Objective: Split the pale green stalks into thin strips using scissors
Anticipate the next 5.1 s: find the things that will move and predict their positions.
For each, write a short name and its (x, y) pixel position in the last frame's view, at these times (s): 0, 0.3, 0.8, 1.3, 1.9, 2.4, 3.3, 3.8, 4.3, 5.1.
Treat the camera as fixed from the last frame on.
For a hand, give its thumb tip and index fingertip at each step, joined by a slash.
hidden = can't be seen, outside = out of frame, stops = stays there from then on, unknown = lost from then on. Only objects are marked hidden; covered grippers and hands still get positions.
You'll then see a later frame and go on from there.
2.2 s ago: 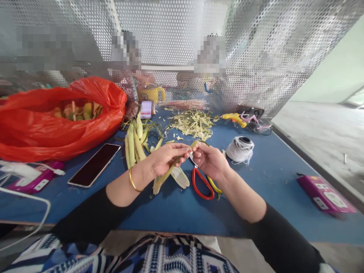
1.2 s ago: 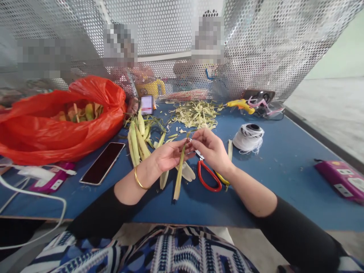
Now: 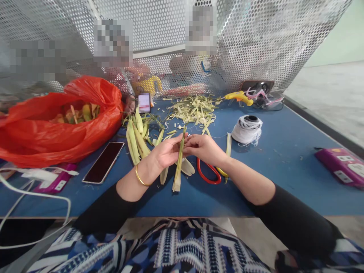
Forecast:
bundle of pale green husk strips: (180, 161) (181, 161) (180, 162) (181, 163) (176, 175) (167, 181) (168, 182) (170, 180) (170, 180) (171, 183)
left hand: (182, 135)/(187, 136) (182, 135)/(185, 135) (183, 135)/(186, 134) (184, 137)/(185, 138) (191, 147)/(191, 145) (180, 147)/(180, 151) (183, 149)/(181, 152) (178, 145)/(176, 147) (181, 147)/(179, 150) (180, 151)/(180, 154)
right hand: (184, 151)/(187, 154) (188, 146)/(189, 148) (182, 154)/(182, 154) (186, 146)/(190, 147) (190, 141)/(193, 142) (188, 150)/(190, 150) (182, 150)/(186, 152) (177, 159)/(180, 159) (181, 150)/(183, 155) (183, 149)/(187, 156)

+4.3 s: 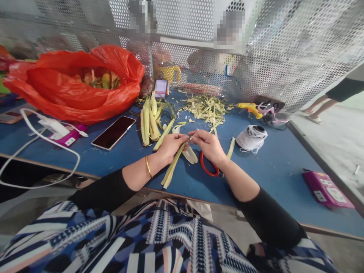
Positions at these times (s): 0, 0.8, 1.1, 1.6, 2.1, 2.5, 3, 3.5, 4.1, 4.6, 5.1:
bundle of pale green husk strips: (175, 162) (175, 166) (174, 166) (172, 166) (172, 167) (172, 166) (173, 164) (169, 165) (164, 163) (164, 162) (166, 156)
left hand: (191, 136)/(188, 139) (189, 140)/(189, 142) (189, 140)/(188, 141) (189, 145)/(189, 147) (189, 143)/(188, 146) (190, 142)/(188, 143) (188, 144)/(188, 142) (181, 140)/(185, 141) (183, 139)/(186, 142) (186, 139)/(186, 140) (179, 135)/(180, 138)
right hand: (192, 138)/(192, 144) (192, 139)/(195, 146) (191, 140)/(192, 147) (193, 138)/(193, 145) (193, 135)/(191, 139) (192, 143)/(193, 147) (193, 139)/(188, 135) (193, 144)/(187, 140) (190, 143)/(185, 141) (187, 142)/(188, 145) (192, 143)/(191, 147)

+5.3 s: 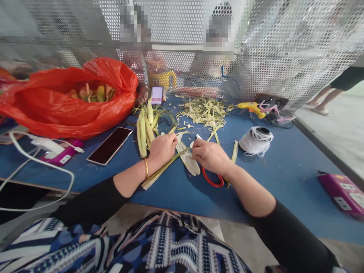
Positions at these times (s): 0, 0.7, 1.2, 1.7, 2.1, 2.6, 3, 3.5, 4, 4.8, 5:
bundle of pale green husk strips: (164, 168) (185, 180) (184, 180) (184, 184) (183, 183) (184, 181) (186, 176) (186, 179) (187, 178) (185, 180) (185, 181)
left hand: (175, 142)/(176, 146) (179, 144)/(180, 143) (183, 144)/(182, 147) (181, 148)/(182, 150) (185, 145)/(184, 148) (186, 138)/(188, 139) (190, 152)/(191, 149) (192, 152)/(191, 149) (194, 148)/(191, 150) stops
right hand: (196, 155)/(193, 162) (191, 157)/(193, 162) (186, 146)/(191, 154) (184, 148)/(192, 158) (185, 150)/(187, 150) (186, 145)/(190, 152) (188, 142)/(188, 148) (187, 142)/(186, 146) (191, 139)/(190, 142) (192, 139)/(194, 140) (192, 140)/(194, 142)

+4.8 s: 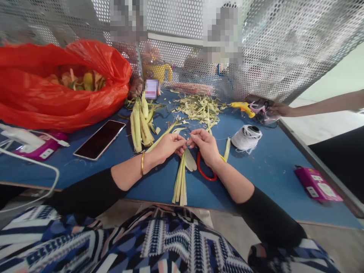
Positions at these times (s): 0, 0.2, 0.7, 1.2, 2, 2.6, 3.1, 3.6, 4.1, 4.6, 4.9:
bundle of pale green husk strips: (181, 174) (182, 175) (181, 181) (181, 177) (182, 173) (171, 170) (167, 167) (164, 167) (170, 166) (171, 166) (165, 164)
left hand: (188, 142)/(185, 145) (190, 142)/(187, 146) (193, 149)/(190, 152) (191, 145)/(188, 148) (188, 146)/(187, 145) (183, 144)/(188, 145) (185, 145)/(184, 142) (182, 142)/(186, 143) (185, 140)/(186, 143) stops
right hand: (189, 135)/(191, 136) (189, 135)/(191, 137) (187, 136)/(189, 137) (191, 139)/(192, 143) (191, 141)/(189, 134) (190, 145)/(186, 137) (191, 146)/(188, 140) (188, 144)/(186, 141) (188, 143)/(187, 145) (188, 141)/(186, 139) (186, 143)/(184, 144)

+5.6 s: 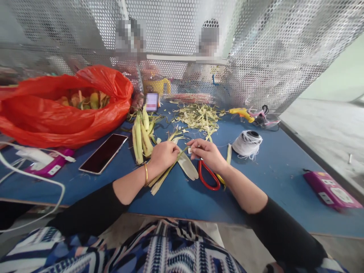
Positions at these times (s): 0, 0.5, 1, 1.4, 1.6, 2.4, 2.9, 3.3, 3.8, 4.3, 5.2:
bundle of pale green husk strips: (168, 170) (168, 172) (166, 176) (169, 174) (172, 166) (168, 148) (175, 122) (162, 117) (164, 119) (169, 124) (171, 132)
red and yellow scissors: (209, 171) (209, 171) (209, 171) (209, 171) (209, 171) (209, 171) (206, 161) (206, 126) (202, 136) (202, 137) (206, 138)
left hand: (177, 151)/(179, 155) (182, 146)/(181, 151) (183, 147)/(179, 153) (186, 145)/(183, 149) (193, 156)/(189, 158) (194, 142)/(188, 145) (197, 116)/(195, 119) (178, 107)/(177, 111) (175, 110)/(173, 118) (178, 115)/(175, 123) (190, 118)/(179, 121)
right hand: (190, 151)/(192, 153) (185, 152)/(189, 154) (184, 152)/(187, 156) (184, 149)/(186, 152) (194, 140)/(194, 145) (199, 166)/(197, 163) (212, 172)/(210, 154) (200, 135)/(196, 128) (211, 120)/(189, 138) (212, 119)/(189, 137) (201, 140)/(205, 137)

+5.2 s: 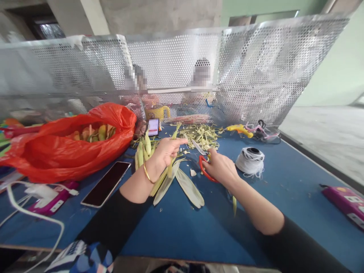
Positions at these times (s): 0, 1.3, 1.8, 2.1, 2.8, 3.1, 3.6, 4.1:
bundle of pale green husk strips: (171, 155) (191, 170) (193, 171) (193, 173) (195, 167) (196, 174) (198, 170) (195, 167)
red and yellow scissors: (206, 159) (205, 183) stops
left hand: (188, 141)/(178, 144) (175, 147)/(175, 146) (178, 151)/(174, 138) (180, 150)/(183, 145) (184, 154)/(186, 155) (183, 155)/(187, 153) (194, 157)/(195, 167) (193, 160)/(195, 166)
right hand: (202, 160)/(205, 157) (189, 163)/(196, 169) (191, 164)/(195, 171) (190, 166)/(195, 172) (196, 164)/(191, 161) (195, 165)/(190, 165) (210, 151)/(202, 150) (200, 157)/(197, 149)

